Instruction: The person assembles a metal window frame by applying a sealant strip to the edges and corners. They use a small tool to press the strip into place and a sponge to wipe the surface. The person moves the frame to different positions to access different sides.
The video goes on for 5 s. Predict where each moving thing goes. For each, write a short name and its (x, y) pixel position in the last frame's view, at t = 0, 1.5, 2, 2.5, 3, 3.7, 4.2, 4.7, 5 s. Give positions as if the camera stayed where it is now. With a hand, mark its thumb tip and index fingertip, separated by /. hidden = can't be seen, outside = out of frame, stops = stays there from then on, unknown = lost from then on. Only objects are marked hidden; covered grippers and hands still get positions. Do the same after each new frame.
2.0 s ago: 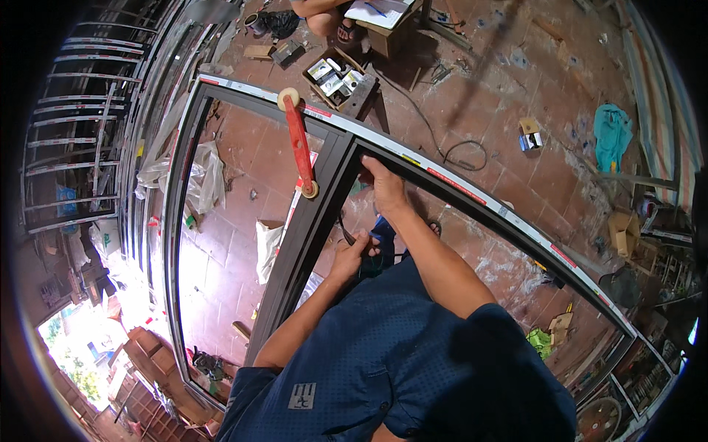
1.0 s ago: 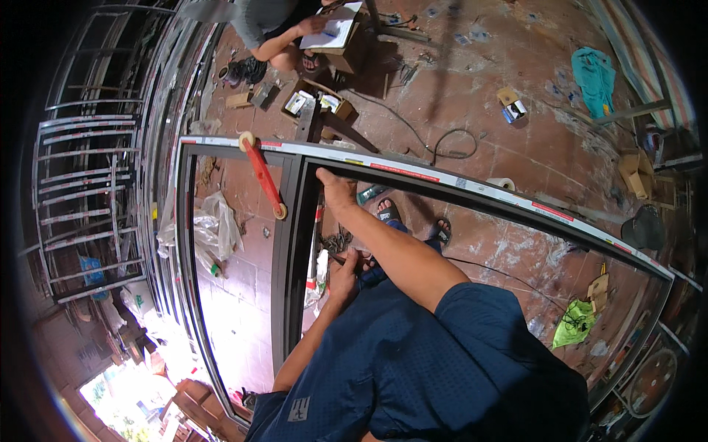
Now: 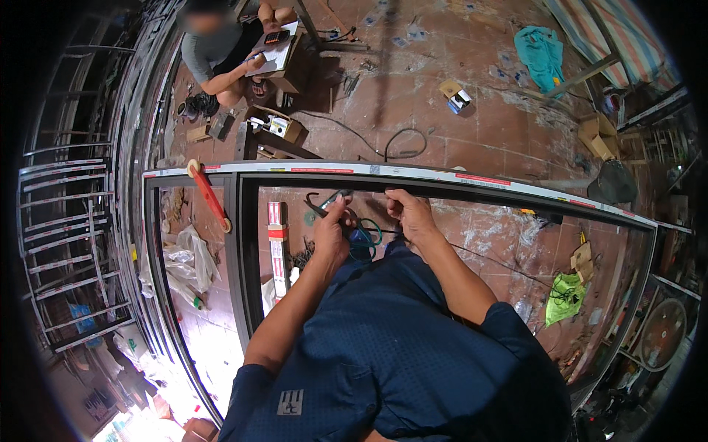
green-handled scissors: (352, 227) (351, 215) (349, 215) (352, 214) (347, 208) stops
black rubber seal strip: (352, 225) (374, 218) (376, 219) (378, 220) (372, 214) stops
left hand: (338, 196)/(349, 200) (345, 185)/(343, 193) (345, 185)/(344, 193) (347, 186)/(345, 193) (348, 186)/(346, 191) stops
right hand: (390, 190)/(390, 196) (402, 189)/(400, 201) (412, 192)/(407, 201) (434, 193)/(425, 202) (447, 192)/(441, 197) (465, 200)/(458, 201) (508, 204)/(497, 205) (410, 193)/(401, 200) (426, 193)/(419, 200)

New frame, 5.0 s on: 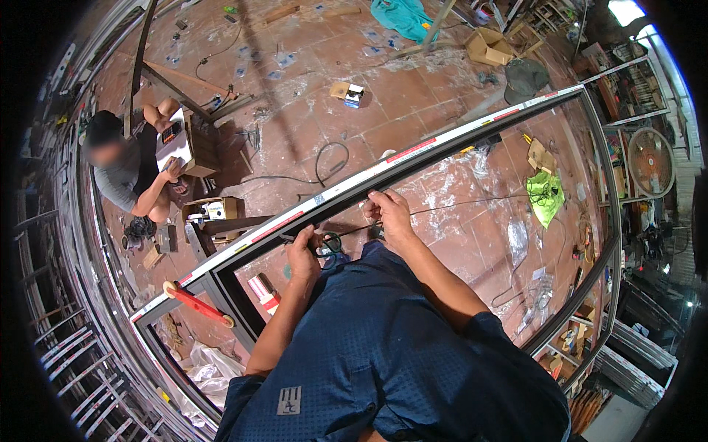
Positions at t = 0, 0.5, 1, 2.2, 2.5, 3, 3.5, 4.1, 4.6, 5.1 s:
green-handled scissors: (319, 243) (317, 242) (318, 241) (317, 242) (315, 244) (315, 244) (314, 243) (316, 246) (372, 241) (421, 237)
black rubber seal strip: (343, 233) (344, 233) (336, 234) (346, 231) (346, 232) (345, 230) (343, 234) (344, 239) (354, 230) (412, 218)
left hand: (309, 227)/(311, 236) (310, 227)/(313, 234) (311, 226)/(314, 230) (302, 228)/(306, 239) (302, 229)/(304, 241) (302, 229)/(305, 239) (305, 229)/(307, 238) (309, 225)/(323, 230) (379, 249)/(363, 243) (208, 298)/(191, 297)
right hand: (372, 192)/(370, 201) (380, 186)/(376, 195) (339, 209)/(338, 215) (453, 151)/(452, 156) (443, 156)/(440, 162) (426, 164)/(424, 171) (421, 168)/(415, 175) (374, 195)/(373, 206) (367, 266)/(358, 255) (409, 233)/(410, 239)

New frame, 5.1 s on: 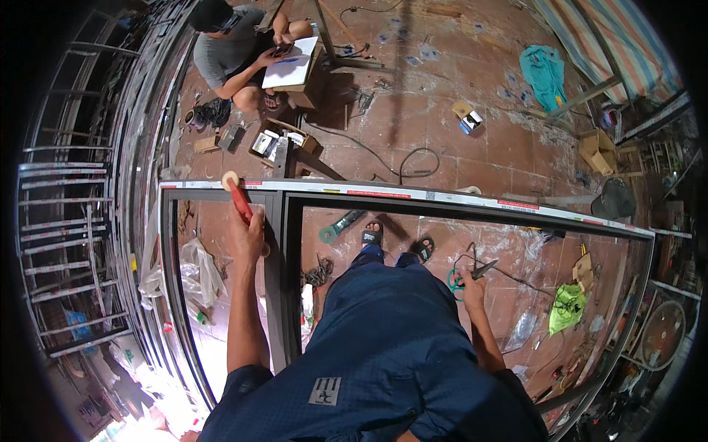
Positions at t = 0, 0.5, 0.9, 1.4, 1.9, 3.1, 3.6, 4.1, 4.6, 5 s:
red spline roller with cream wheels: (244, 210) (272, 219) (279, 206) (304, 206) (362, 212) (505, 222) (511, 223) (519, 224) (543, 227) (557, 223)
green-handled scissors: (469, 277) (471, 298) (471, 315) (470, 313) (464, 313) (468, 324) (469, 327) (480, 326) (482, 327) (486, 333)
black rubber seal strip: (472, 257) (457, 266) (462, 271) (453, 275) (446, 287) (457, 293) (459, 295) (469, 295) (473, 297) (477, 305)
left hand: (261, 211)/(242, 200) (261, 230)/(286, 211) (265, 211)/(297, 206) (286, 210)/(327, 207) (341, 222)/(385, 211) (488, 226)/(512, 220) (495, 223)/(515, 219) (503, 225)/(524, 222) (529, 227)/(546, 222) (547, 225)/(558, 221)
right hand: (462, 268)/(458, 274) (475, 287)/(467, 294) (468, 305)/(461, 311) (473, 301)/(465, 307) (466, 302)/(457, 307) (471, 314)/(462, 317) (473, 317)/(463, 319) (484, 316)/(474, 316) (486, 318)/(478, 318) (492, 325)/(484, 325)

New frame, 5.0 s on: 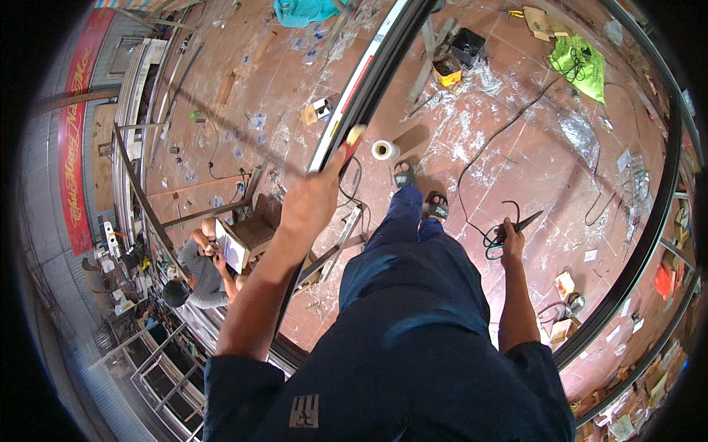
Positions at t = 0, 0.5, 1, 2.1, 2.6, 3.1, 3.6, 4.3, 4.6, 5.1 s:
red spline roller with cream wheels: (336, 161) (360, 117) (369, 101) (380, 85) (405, 34) outside outside outside outside outside
green-handled scissors: (512, 231) (525, 196) (536, 153) (552, 134) (554, 139) (558, 141) (566, 151) (566, 160) (567, 156) (568, 165)
black rubber seal strip: (471, 224) (480, 198) (501, 161) (521, 121) (522, 129) (526, 132) (535, 135) (536, 140) (537, 135) (538, 142)
left hand: (333, 180)/(340, 152) (353, 134)/(364, 107) (361, 122)/(375, 91) (375, 103)/(385, 74) (403, 49)/(409, 27) (425, 4)/outside outside outside outside outside
right hand: (507, 218)/(501, 227) (520, 182)/(514, 190) (531, 140)/(526, 150) (545, 122)/(541, 133) (547, 126)/(544, 137) (551, 127)/(547, 138) (561, 140)/(555, 149) (561, 145)/(555, 155) (562, 141)/(557, 151) (564, 151)/(558, 161)

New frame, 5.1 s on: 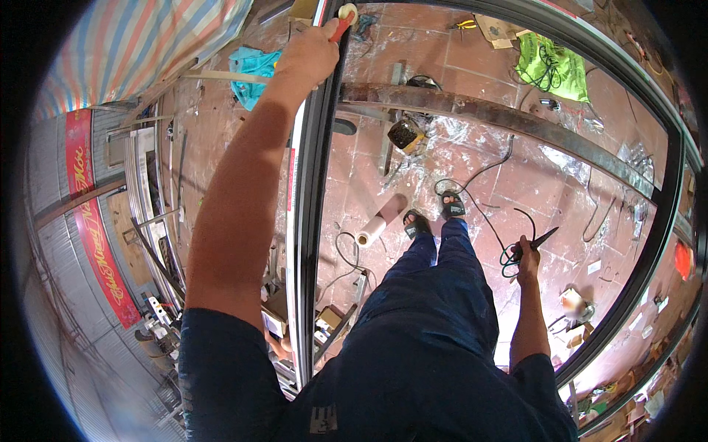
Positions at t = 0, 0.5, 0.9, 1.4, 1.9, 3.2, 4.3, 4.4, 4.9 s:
red spline roller with cream wheels: (334, 35) (342, 19) (329, 54) (325, 92) (322, 131) (310, 248) (307, 305) (306, 309) (309, 335)
green-handled scissors: (528, 249) (527, 255) (525, 254) (517, 267) (509, 273) (491, 299) (498, 317) (497, 317) (480, 322)
black rubber seal strip: (494, 230) (495, 237) (493, 236) (485, 248) (480, 255) (465, 283) (470, 299) (470, 301) (457, 308)
left hand: (332, 43)/(336, 22) (335, 31)/(343, 9) (323, 64)/(329, 41) (324, 101)/(326, 73) (320, 148)/(319, 117) (309, 261)/(307, 236) (308, 316)/(302, 296) (308, 320)/(303, 301) (309, 343)/(305, 329)
right hand: (524, 235)/(518, 244) (522, 242)/(517, 251) (521, 243)/(516, 251) (514, 255)/(509, 264) (504, 262)/(499, 269) (485, 290)/(482, 296) (491, 307)/(489, 313) (490, 308)/(488, 313) (474, 314)/(472, 319)

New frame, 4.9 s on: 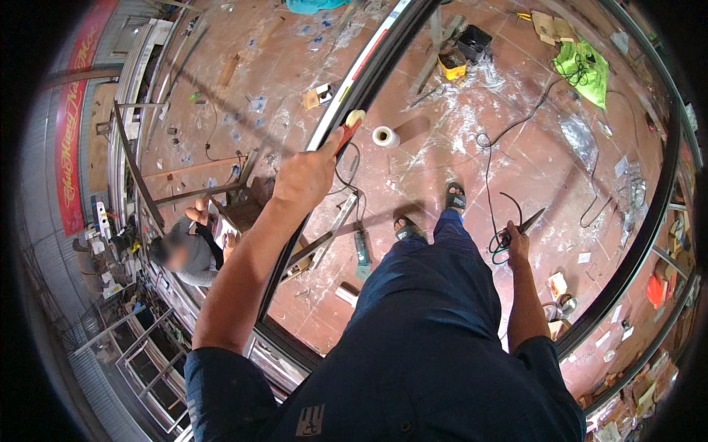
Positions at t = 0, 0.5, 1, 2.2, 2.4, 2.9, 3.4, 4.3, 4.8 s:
red spline roller with cream wheels: (338, 141) (312, 192) (293, 233) (262, 305) (259, 314) (254, 331) (353, 291) (483, 212) (499, 224)
green-handled scissors: (515, 233) (502, 253) (491, 269) (478, 271) (478, 272) (479, 271) (463, 254) (483, 218) (498, 230)
black rubber seal strip: (491, 212) (481, 231) (465, 257) (455, 261) (455, 262) (459, 260) (466, 212) (435, 226) (446, 218)
left hand: (330, 160)/(338, 129) (304, 210)/(309, 181) (287, 249)/(290, 222) (262, 317)/(262, 299) (258, 325)/(259, 308) (254, 342)/(256, 325) (350, 308)/(352, 302) (317, 276)/(289, 268) (344, 217)/(323, 197)
right hand: (510, 221)/(506, 230) (497, 241)/(493, 248) (486, 256)/(481, 263) (473, 259)/(468, 266) (473, 259)/(468, 267) (475, 260)/(470, 266) (469, 237)/(456, 242) (482, 191)/(476, 193) (503, 200)/(494, 208)

